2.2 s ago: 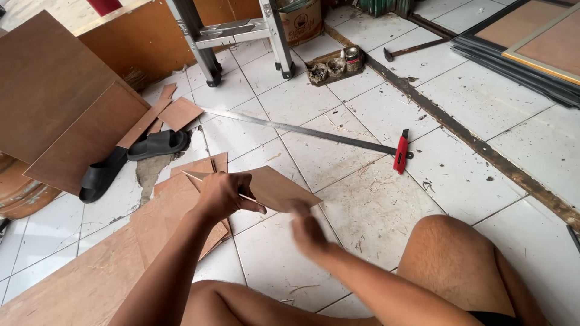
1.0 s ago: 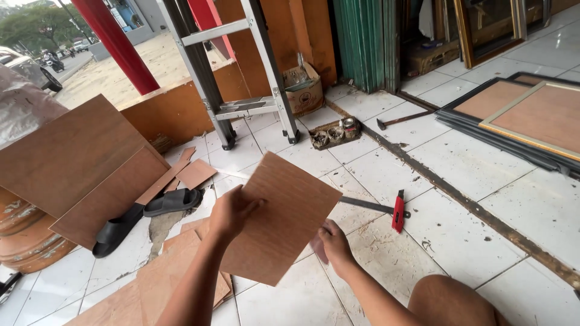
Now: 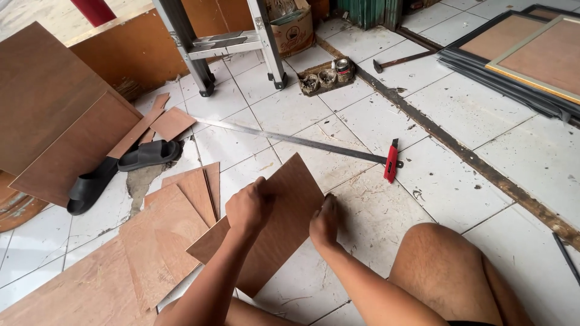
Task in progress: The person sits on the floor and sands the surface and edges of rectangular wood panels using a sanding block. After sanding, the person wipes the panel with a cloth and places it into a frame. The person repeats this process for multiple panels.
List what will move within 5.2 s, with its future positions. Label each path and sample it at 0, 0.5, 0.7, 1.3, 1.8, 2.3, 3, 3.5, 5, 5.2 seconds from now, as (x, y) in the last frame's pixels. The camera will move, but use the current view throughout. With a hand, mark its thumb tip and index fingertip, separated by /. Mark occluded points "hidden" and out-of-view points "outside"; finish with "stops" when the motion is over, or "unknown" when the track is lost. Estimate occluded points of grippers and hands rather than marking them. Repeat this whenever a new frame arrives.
rectangular plywood panel: (265, 225) (261, 222) (263, 219) (265, 223) (263, 223) (268, 208) (266, 207) (266, 215) (253, 210) (256, 211)
piece of sandpaper: (328, 201) (303, 151) (319, 188) (310, 173) (305, 159) (326, 190) (315, 161) (331, 191) (267, 207) (277, 201)
left hand: (268, 199)/(264, 192) (272, 201)/(267, 193) (271, 198)/(267, 191) (273, 199)/(269, 193) (275, 199)/(271, 193) (277, 193)/(273, 190) (280, 194)/(276, 189) (228, 225)/(219, 222) (208, 194)/(217, 193) (210, 197)/(218, 193)
right hand: (322, 212)/(323, 197) (309, 174)/(302, 146) (322, 202)/(319, 183) (307, 194)/(307, 164) (305, 177)/(302, 148) (321, 198)/(318, 185) (321, 181)/(322, 153) (331, 199)/(335, 184) (266, 218)/(270, 197) (276, 215)/(284, 209)

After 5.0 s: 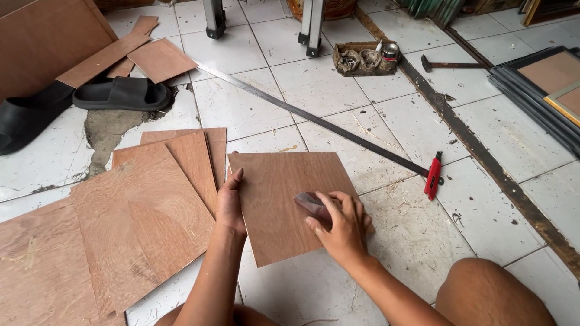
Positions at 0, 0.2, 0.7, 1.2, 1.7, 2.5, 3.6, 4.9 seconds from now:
piece of sandpaper: (312, 206) (324, 200) (297, 192) (294, 173) (327, 154) (284, 180) (334, 151) (324, 226)
left hand: (238, 174)/(245, 172) (237, 176)/(242, 172) (245, 178)/(240, 170) (242, 168)/(241, 163) (244, 165)/(238, 159) (243, 167)/(240, 159) (239, 167)/(237, 158) (227, 170)/(218, 155)
right hand: (308, 219)/(316, 193) (320, 217)/(331, 212) (286, 199)/(280, 181) (291, 192)/(273, 168) (322, 160)/(320, 147) (284, 188)/(278, 173) (333, 161)/(333, 150) (320, 228)/(314, 210)

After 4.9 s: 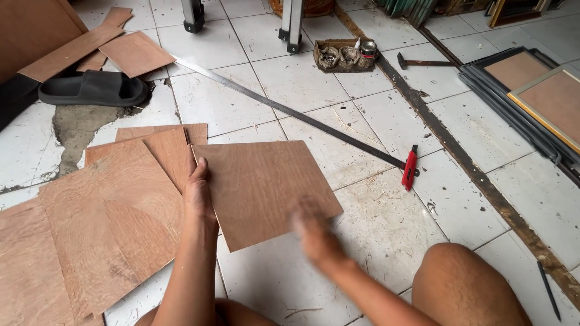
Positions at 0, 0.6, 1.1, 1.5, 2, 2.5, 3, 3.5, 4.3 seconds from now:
rectangular plywood panel: (265, 192) (268, 191) (282, 194) (279, 194) (274, 195) (278, 193) (274, 195) (289, 199) (298, 156)
piece of sandpaper: (304, 212) (300, 206) (253, 182) (261, 183) (297, 150) (257, 158) (324, 186) (380, 193) (300, 208)
left hand: (203, 160)/(194, 146) (216, 167)/(197, 147) (229, 161)/(210, 141) (225, 161)/(210, 144) (226, 167)/(211, 149) (229, 160)/(210, 141) (222, 162)/(209, 146) (218, 166)/(218, 156) (275, 185)/(276, 189)
right hand: (299, 214)/(293, 197) (297, 218)/(293, 193) (249, 201)/(240, 171) (271, 198)/(252, 168) (296, 159)/(294, 142) (267, 173)/(254, 145) (327, 199)/(328, 176) (377, 200)/(383, 192) (322, 190)/(302, 190)

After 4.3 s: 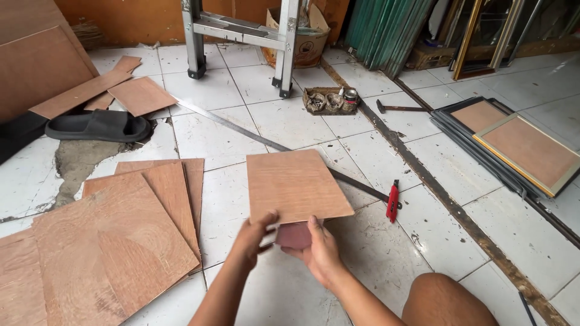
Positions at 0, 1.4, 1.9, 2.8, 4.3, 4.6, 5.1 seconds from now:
rectangular plywood panel: (294, 187) (266, 197) (275, 204) stops
piece of sandpaper: (295, 235) (243, 227) (287, 202) (322, 192) (308, 196) (294, 192) (322, 201)
left hand: (272, 213)/(272, 217) (225, 201)/(225, 204) (234, 203)/(236, 191) (233, 194)/(231, 192) (236, 194)/(231, 184) stops
right hand: (314, 218)/(296, 219) (245, 248)/(235, 220) (283, 219)/(292, 208) (322, 202)/(324, 204) (309, 207)/(311, 202) (301, 202)/(303, 204) (314, 214)/(326, 215)

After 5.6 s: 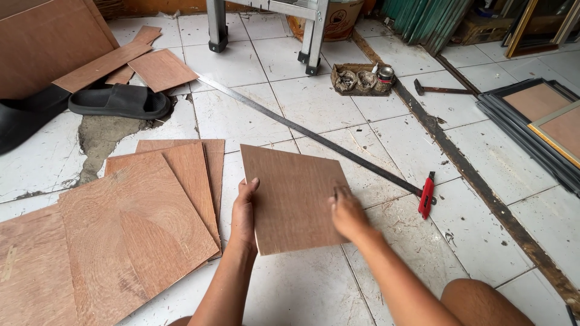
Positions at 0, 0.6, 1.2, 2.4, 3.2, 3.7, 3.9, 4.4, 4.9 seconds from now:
rectangular plywood panel: (297, 201) (302, 202) (298, 202) (302, 204) (324, 198) (283, 207) (287, 204) (283, 207) (288, 202)
piece of sandpaper: (338, 193) (300, 182) (325, 169) (326, 177) (431, 201) (334, 203) (297, 215) (327, 199) (315, 171)
left hand: (254, 183)/(256, 182) (249, 183)/(249, 180) (248, 179)/(244, 177) (251, 183)/(255, 174) (283, 217)/(303, 216) (235, 181)/(232, 168) (238, 191)/(237, 195) (243, 201)/(222, 170) (243, 199)/(229, 172)
right hand: (333, 199)/(334, 187) (286, 192)/(272, 171) (304, 165)/(301, 146) (307, 180)/(298, 161) (437, 199)/(434, 195) (336, 216)/(326, 196) (276, 227)/(257, 205) (304, 190)/(301, 183) (288, 154)/(291, 149)

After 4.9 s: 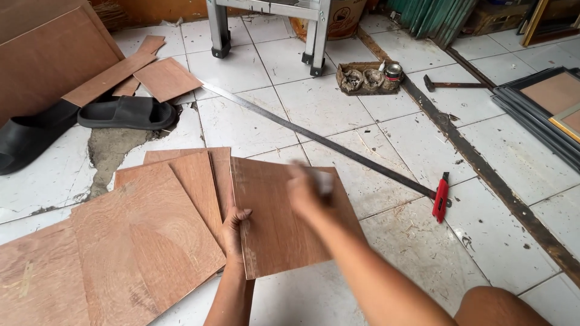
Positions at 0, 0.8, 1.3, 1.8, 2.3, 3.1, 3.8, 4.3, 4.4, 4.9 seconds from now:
rectangular plywood panel: (294, 216) (291, 221) (286, 221) (293, 218) (276, 224) (282, 222) (338, 176) (293, 223) (287, 221) (284, 209)
piece of sandpaper: (320, 182) (303, 202) (334, 184) (294, 216) (358, 249) (387, 245) (363, 230) (381, 220) (346, 230) (311, 230)
left hand: (247, 214)/(234, 186) (245, 221)/(226, 185) (247, 217)/(231, 189) (248, 215)/(232, 184) (232, 227)/(212, 188) (235, 225)/(216, 186) (327, 261)/(320, 229) (229, 208)/(242, 203) (231, 209)/(243, 196) (242, 203)/(227, 184)
right hand: (292, 166)/(295, 160) (288, 209)/(274, 193) (310, 182)/(309, 169) (283, 237)/(266, 212) (328, 249)/(321, 229) (378, 249)/(373, 238) (380, 217)/(373, 214) (382, 240)/(380, 208) (344, 249)/(332, 224) (321, 250)/(305, 235)

